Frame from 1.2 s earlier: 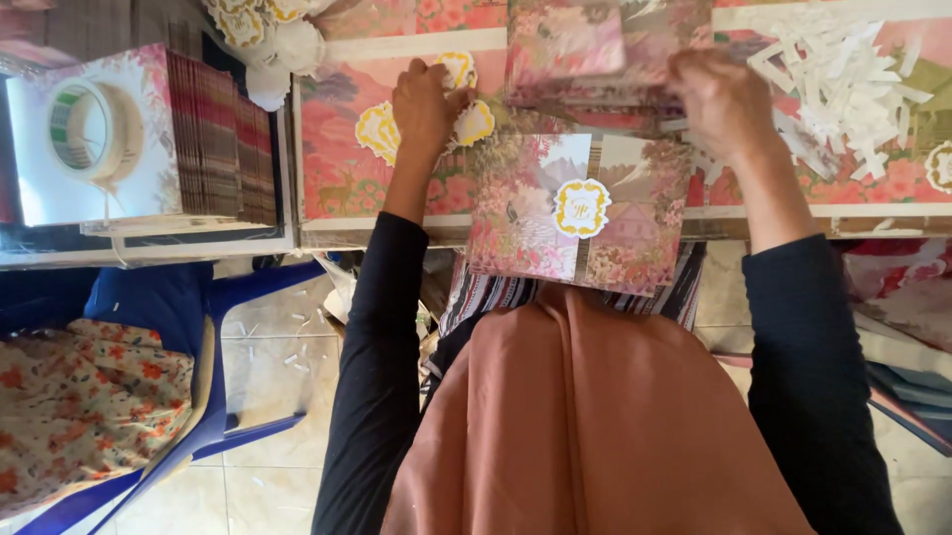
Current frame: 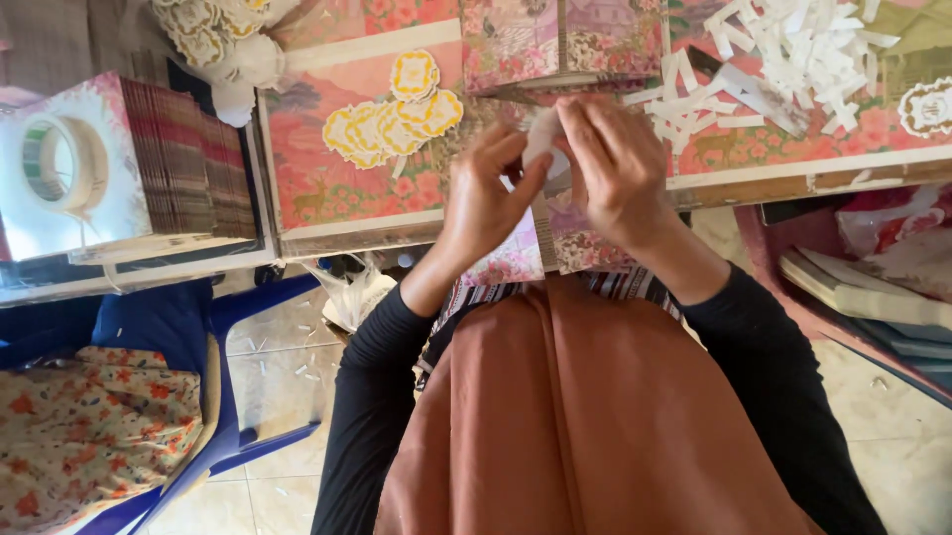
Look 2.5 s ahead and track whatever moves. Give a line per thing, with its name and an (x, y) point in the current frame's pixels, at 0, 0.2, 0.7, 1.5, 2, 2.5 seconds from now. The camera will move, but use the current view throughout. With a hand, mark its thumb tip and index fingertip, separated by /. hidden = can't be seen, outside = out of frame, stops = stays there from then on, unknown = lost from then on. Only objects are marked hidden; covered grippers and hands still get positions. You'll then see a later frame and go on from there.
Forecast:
pink floral gatefold card: (547, 201) (547, 201) (547, 201) (545, 186) (543, 180) (549, 186)
white label with ornate gold border: (541, 138) (559, 151) (562, 138) (507, 97) (559, 137) (562, 174)
left hand: (547, 155)/(533, 170) (563, 168)/(555, 179) (556, 153)/(551, 151) (514, 151)/(490, 126) (537, 142)/(532, 141) (526, 184)/(516, 167)
right hand: (557, 125)/(566, 105) (563, 138)/(566, 134) (670, 99)/(690, 77) (559, 159)/(562, 149) (561, 170)/(593, 130) (578, 175)/(578, 176)

